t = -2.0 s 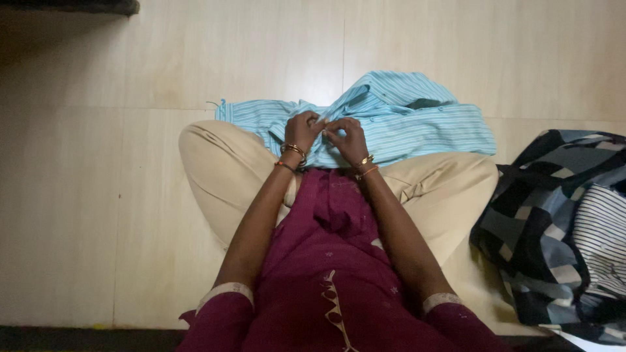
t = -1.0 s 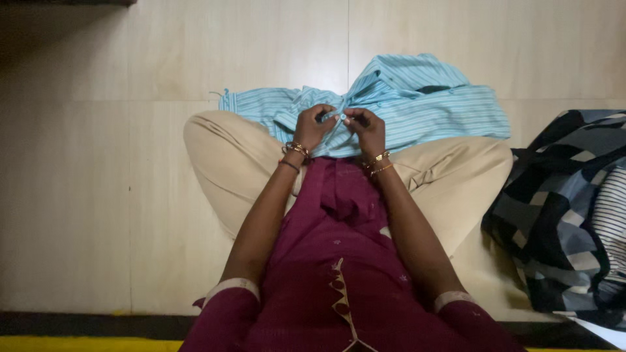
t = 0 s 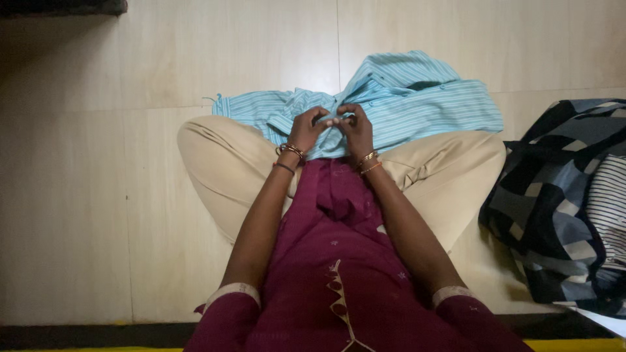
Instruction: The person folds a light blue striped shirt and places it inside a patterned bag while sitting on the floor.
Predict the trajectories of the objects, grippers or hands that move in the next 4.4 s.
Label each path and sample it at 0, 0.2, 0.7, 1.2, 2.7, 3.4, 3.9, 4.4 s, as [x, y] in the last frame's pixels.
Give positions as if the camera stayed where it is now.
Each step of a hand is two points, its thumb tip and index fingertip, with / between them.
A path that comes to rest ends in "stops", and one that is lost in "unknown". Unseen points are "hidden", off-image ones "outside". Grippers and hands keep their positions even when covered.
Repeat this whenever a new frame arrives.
light blue striped shirt: [375, 104] [375, 104] [372, 105] [371, 105] [372, 108] [374, 111] [372, 106] [365, 115]
left hand: [334, 123]/[329, 116] [334, 120]/[327, 115] [328, 116]/[323, 114] [327, 117]/[324, 113] [326, 127]/[325, 123] [323, 121]/[324, 119] [312, 117]/[314, 111] [299, 108]/[287, 99]
right hand: [337, 120]/[342, 112] [335, 118]/[341, 112] [332, 122]/[338, 115] [333, 121]/[335, 112] [331, 127]/[333, 121] [332, 124]/[335, 122] [328, 125]/[333, 110] [385, 124]/[389, 111]

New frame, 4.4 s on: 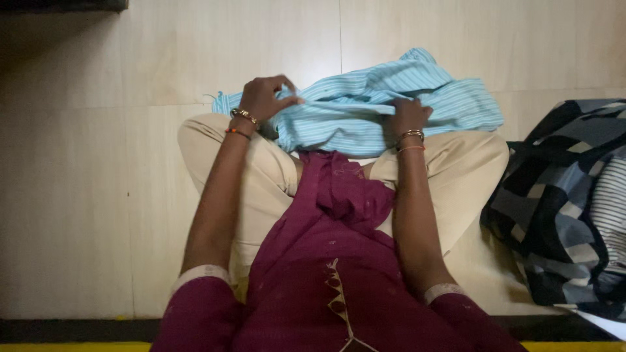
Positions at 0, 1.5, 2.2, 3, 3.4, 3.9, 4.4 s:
light blue striped shirt: [367, 108] [365, 94] [369, 95] [377, 98] [370, 98] stops
left hand: [300, 100]/[289, 91] [323, 98]/[321, 97] [334, 109]/[329, 102] [331, 109]/[329, 99] [327, 107]/[328, 101] [327, 108]/[324, 105] [330, 110]/[327, 108]
right hand: [386, 118]/[391, 105] [338, 112]/[338, 101] [342, 107]/[343, 101] [336, 107]/[344, 84] [336, 110]/[340, 104] stops

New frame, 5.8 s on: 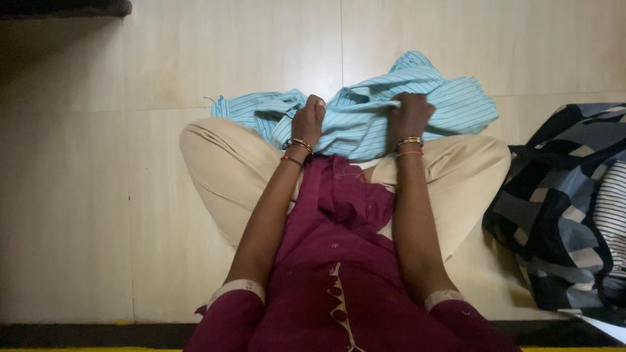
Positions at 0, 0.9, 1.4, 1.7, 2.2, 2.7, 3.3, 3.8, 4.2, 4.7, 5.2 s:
light blue striped shirt: [370, 110] [373, 111] [359, 112] [355, 104] [378, 96] [377, 96] [379, 93] stops
left hand: [325, 104]/[321, 104] [339, 117]/[330, 113] [333, 111]/[327, 118] [334, 112]/[329, 116] [352, 109]/[352, 103] [354, 111]/[350, 109] [355, 104]/[349, 103] stops
right hand: [392, 113]/[394, 102] [417, 98]/[421, 85] [366, 111]/[361, 108] [358, 124]/[351, 118] [356, 118]/[359, 105] [360, 116]/[361, 111] [360, 113]/[359, 108] [365, 106]/[367, 102] [358, 108]/[362, 101] stops

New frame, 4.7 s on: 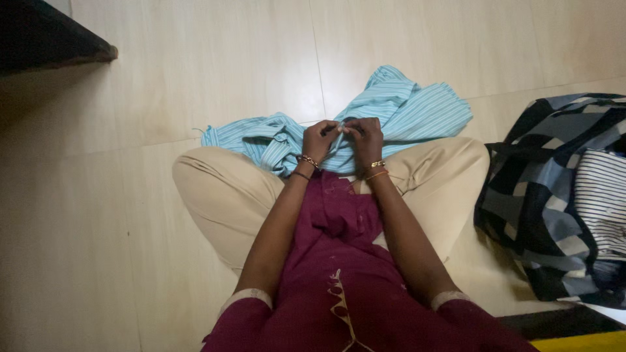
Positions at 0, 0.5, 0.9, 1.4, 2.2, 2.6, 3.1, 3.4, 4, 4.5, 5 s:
light blue striped shirt: [362, 112] [361, 112] [360, 109] [357, 109] [359, 107] [354, 106] [348, 121] [354, 126] [354, 125] [358, 127] [352, 120]
left hand: [341, 128]/[338, 124] [341, 130]/[339, 123] [338, 128]/[338, 121] [339, 128]/[337, 124] [341, 125]/[342, 118] [340, 124]/[336, 121] [339, 134]/[342, 122] [316, 132]/[326, 127] [328, 139]/[329, 132] [354, 135]/[352, 130] [349, 116]/[347, 112]
right hand: [346, 128]/[349, 125] [347, 128]/[350, 124] [341, 131]/[343, 120] [343, 128]/[348, 126] [345, 123]/[346, 116] [344, 122]/[345, 113] [358, 116]/[355, 109] [388, 120]/[380, 109] [488, 105]/[514, 98] [372, 135]/[370, 134] [353, 129]/[358, 126]

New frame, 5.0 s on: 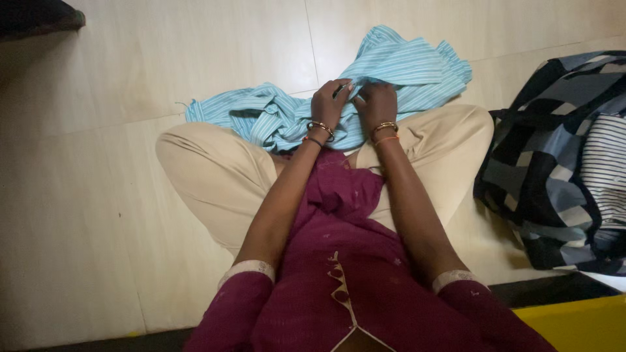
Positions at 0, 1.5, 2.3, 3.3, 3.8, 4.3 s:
left hand: [351, 86]/[349, 81] [353, 95]/[348, 91] [351, 93]/[347, 91] [354, 96]/[352, 95] [355, 99]/[352, 97] [352, 103]/[352, 93]
right hand: [356, 100]/[361, 97] [362, 97]/[362, 91] [360, 109]/[364, 89] [358, 96]/[365, 90] [365, 98]/[363, 94] [353, 101]/[357, 77]

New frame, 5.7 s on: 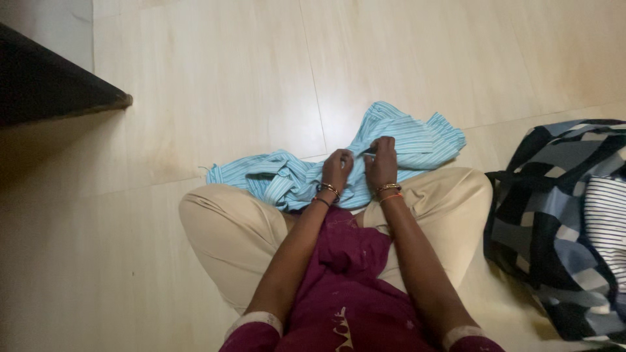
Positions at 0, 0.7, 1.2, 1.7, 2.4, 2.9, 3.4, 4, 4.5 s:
light blue striped shirt: [358, 154] [335, 167] [332, 175] [328, 174] [334, 172] [335, 172] [336, 177] stops
left hand: [351, 156]/[349, 153] [321, 159]/[320, 159] [331, 157]/[325, 152] [329, 155]/[326, 150] [337, 161]/[333, 156] [340, 164]/[334, 157] stops
right hand: [365, 157]/[373, 145] [378, 156]/[403, 139] [361, 176]/[361, 161] [335, 176]/[337, 170] [343, 164]/[346, 157] [345, 161]/[348, 157] [347, 171]/[341, 157] [344, 167]/[347, 163] [344, 166]/[343, 158]

